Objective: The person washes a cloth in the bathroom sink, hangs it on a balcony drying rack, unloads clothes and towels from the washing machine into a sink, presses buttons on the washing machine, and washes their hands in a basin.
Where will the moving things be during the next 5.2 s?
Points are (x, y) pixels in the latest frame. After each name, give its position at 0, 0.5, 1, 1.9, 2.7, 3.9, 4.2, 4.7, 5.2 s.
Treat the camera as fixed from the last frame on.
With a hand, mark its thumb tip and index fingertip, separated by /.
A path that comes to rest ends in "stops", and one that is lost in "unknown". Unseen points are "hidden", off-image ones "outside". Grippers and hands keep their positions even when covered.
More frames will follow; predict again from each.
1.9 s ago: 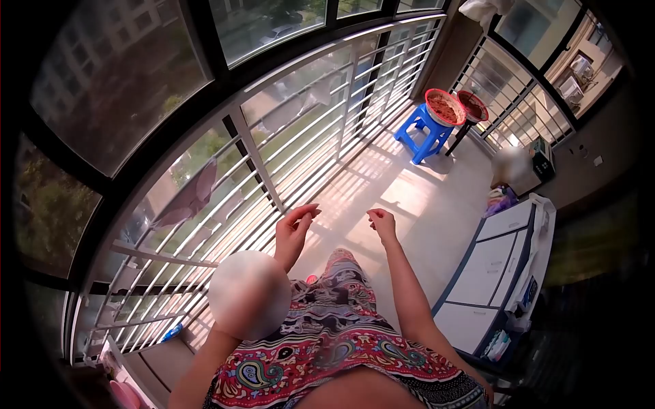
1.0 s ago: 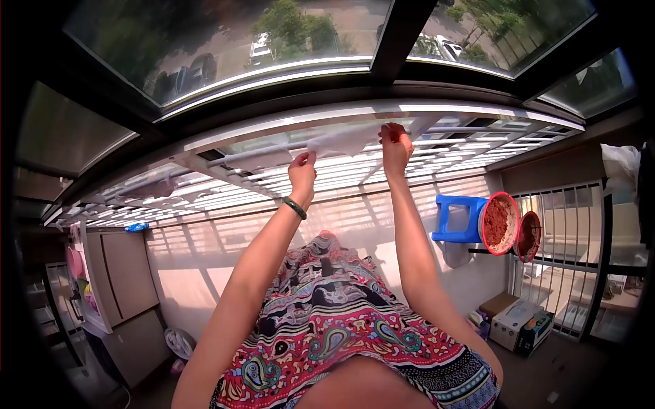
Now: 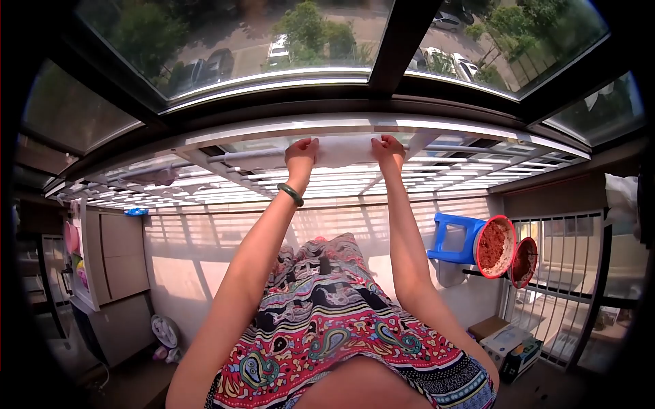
blue washing machine lid: hidden (85, 333) (85, 333) (85, 333) (85, 335) (76, 323) stops
left hand: (317, 140)/(315, 141) (300, 183)/(288, 168) (166, 281)/(166, 274) (132, 352)/(133, 352) (112, 367)/(112, 367) (96, 359)/(95, 358) (103, 362)/(102, 362) stops
right hand: (374, 139)/(380, 139) (379, 180)/(381, 184) (211, 238)/(215, 238) (109, 298)/(110, 296) (86, 335)/(83, 336) (82, 336)/(82, 339) (111, 323)/(110, 326) (111, 328)/(112, 327) (97, 319)/(97, 316)

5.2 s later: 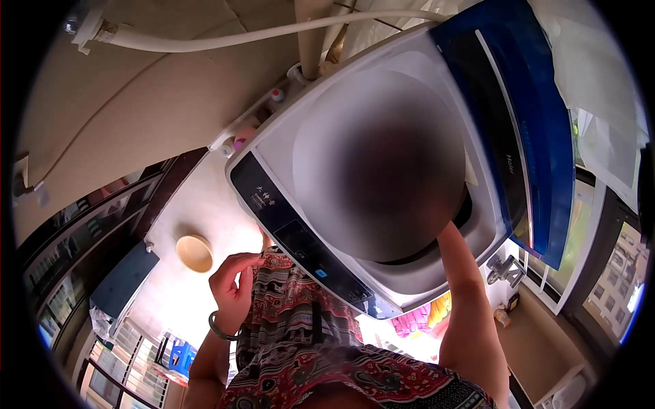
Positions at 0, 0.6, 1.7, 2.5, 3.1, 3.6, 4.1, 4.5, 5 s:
black-and-white spotted cloth: hidden hidden (387, 172) (497, 284) (448, 256) (453, 247) (433, 249) (453, 265) (423, 211)
left hand: (250, 265)/(256, 259) (247, 257)/(255, 253) (297, 276)/(311, 268) (389, 205)/(406, 205) (395, 190)/(379, 199) (443, 263)/(453, 252) (386, 246)/(435, 212) (481, 281)/(485, 262) (390, 199)/(397, 186)
right hand: (406, 191)/(413, 187) (333, 165)/(336, 160) (372, 192)/(379, 190) (556, 363)/(552, 357) (510, 291)/(503, 294) (464, 233)/(445, 226) (458, 254)/(454, 248) (414, 284)/(472, 234) (443, 239)/(454, 227)

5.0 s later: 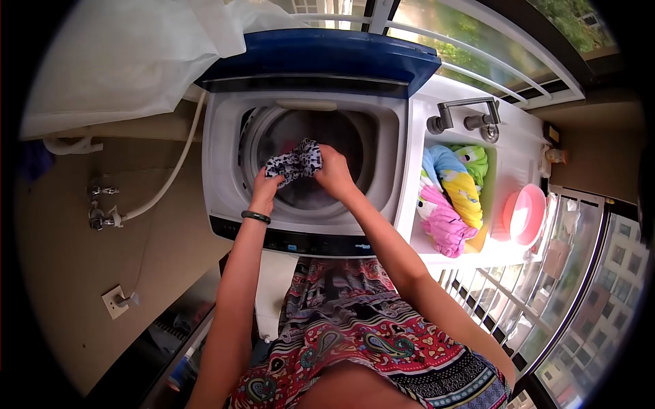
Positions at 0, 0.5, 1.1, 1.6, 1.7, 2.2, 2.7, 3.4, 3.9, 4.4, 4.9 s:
black-and-white spotted cloth: (295, 163) (312, 169) (315, 177) (305, 168) (308, 169) (288, 196) (316, 179) (308, 185) (362, 220) (526, 174) (522, 149)
left hand: (281, 175)/(281, 165) (302, 166)/(321, 163) (299, 171)/(318, 167) (316, 190)/(305, 180) (320, 192)/(309, 182) (272, 176)/(291, 182) (309, 184)/(305, 176) (310, 184)/(309, 177) (284, 206)/(293, 200) (307, 223)/(314, 214) (304, 213)/(304, 206)
right hand: (312, 165)/(311, 151) (322, 158)/(318, 148) (324, 138)/(305, 143) (296, 169)/(293, 150) (297, 176)/(294, 159) (300, 212)/(288, 213) (302, 163)/(299, 172) (304, 163)/(302, 167) (383, 216)/(382, 205) (535, 191)/(532, 187) (490, 164)/(494, 158)

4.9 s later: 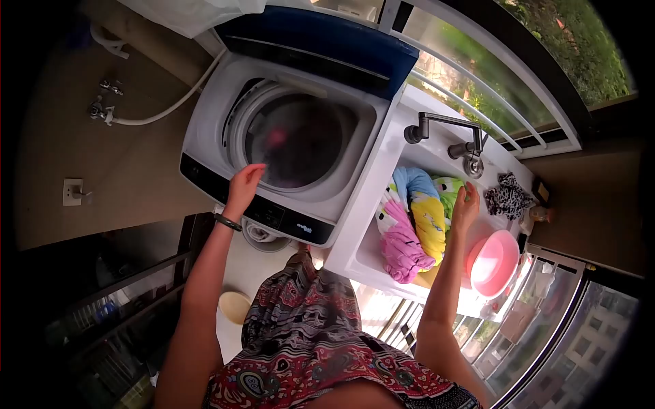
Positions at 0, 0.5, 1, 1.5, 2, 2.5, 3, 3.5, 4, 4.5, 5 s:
purple fleece garment: hidden hidden hidden hidden (301, 155) (274, 129) (277, 127) (302, 119) (251, 98) (259, 110) (274, 104)
left hand: (260, 171)/(264, 167) (234, 166)/(236, 160) (234, 167)/(236, 161) (234, 169)/(235, 163) (237, 171)/(236, 166) (251, 164)/(248, 154) (274, 130)/(274, 115) (288, 111)/(290, 115) (230, 54)/(242, 57) (212, 75)/(222, 77) (231, 92)/(249, 87)
right hand: (462, 188)/(468, 184) (309, 133)/(309, 126) (311, 154)/(316, 149) (312, 153)/(316, 146) (293, 149)/(298, 156) (289, 105)/(294, 105) (277, 118)/(280, 121) (321, 121)/(326, 113) (268, 146)/(275, 130) (303, 114)/(303, 123) (289, 106)/(300, 101)

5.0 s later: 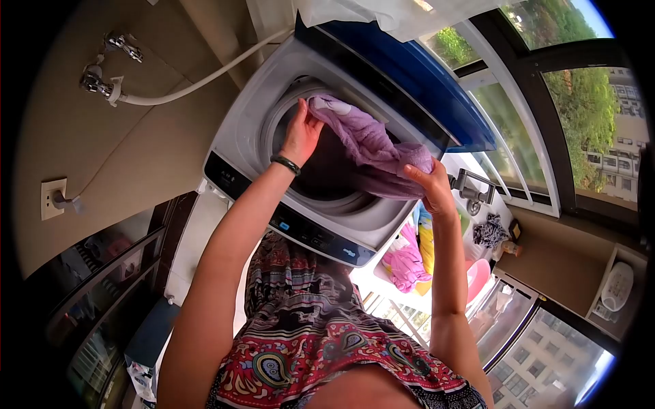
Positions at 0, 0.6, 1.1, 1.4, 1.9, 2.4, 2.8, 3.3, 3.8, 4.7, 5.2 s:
purple fleece garment: (370, 145) (395, 171) (382, 165) (385, 153) (378, 159) (384, 173) (352, 156) (378, 167) (389, 171) (352, 152) (385, 163)
left hand: (306, 101)/(325, 99) (371, 162)/(364, 159) (358, 155)/(366, 145) (345, 117)/(352, 110) (394, 134)/(413, 132) (318, 146)/(324, 130) (335, 136)/(332, 135) (372, 164)/(378, 155) (359, 159)/(363, 154) (394, 167)/(399, 152) (350, 142)/(354, 138)
right hand: (405, 168)/(404, 157) (414, 180)/(438, 161) (398, 171)/(395, 160) (428, 170)/(427, 154) (385, 172)/(381, 160) (417, 193)/(411, 176) (365, 178)/(366, 169) (370, 174)/(369, 170) (408, 176)/(405, 158) (396, 184)/(396, 163) (410, 185)/(421, 172)

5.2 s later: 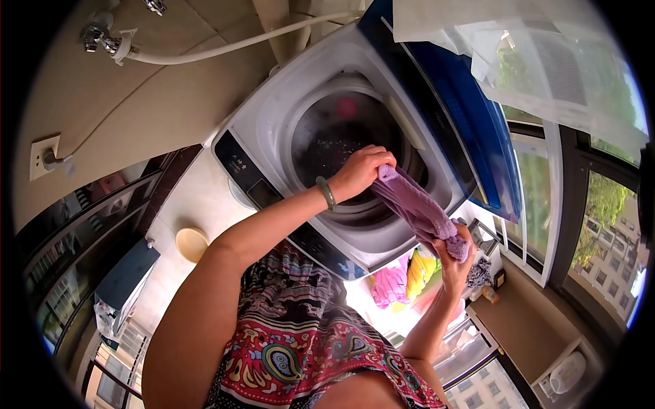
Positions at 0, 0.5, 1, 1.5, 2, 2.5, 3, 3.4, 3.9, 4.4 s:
purple fleece garment: (414, 208) (423, 196) (482, 257) (397, 192) (375, 175) (350, 184) (371, 192) (412, 215) (379, 190) (389, 203)
left hand: (386, 170)/(391, 168) (383, 199)/(389, 190) (348, 164)/(388, 166) (364, 131)/(373, 131) (382, 202)/(377, 197) (370, 225)/(367, 215) (417, 278)/(414, 253) (411, 321)/(442, 305) (325, 168)/(340, 199) (355, 159)/(392, 172)
right hand: (431, 241)/(445, 229) (473, 215)/(469, 204) (562, 358)/(568, 341) (456, 268)/(452, 251) (403, 168)/(376, 171) (366, 190)/(362, 191) (414, 231)/(419, 197) (480, 321)/(512, 261) (446, 237)/(432, 224) (400, 271)/(381, 254)

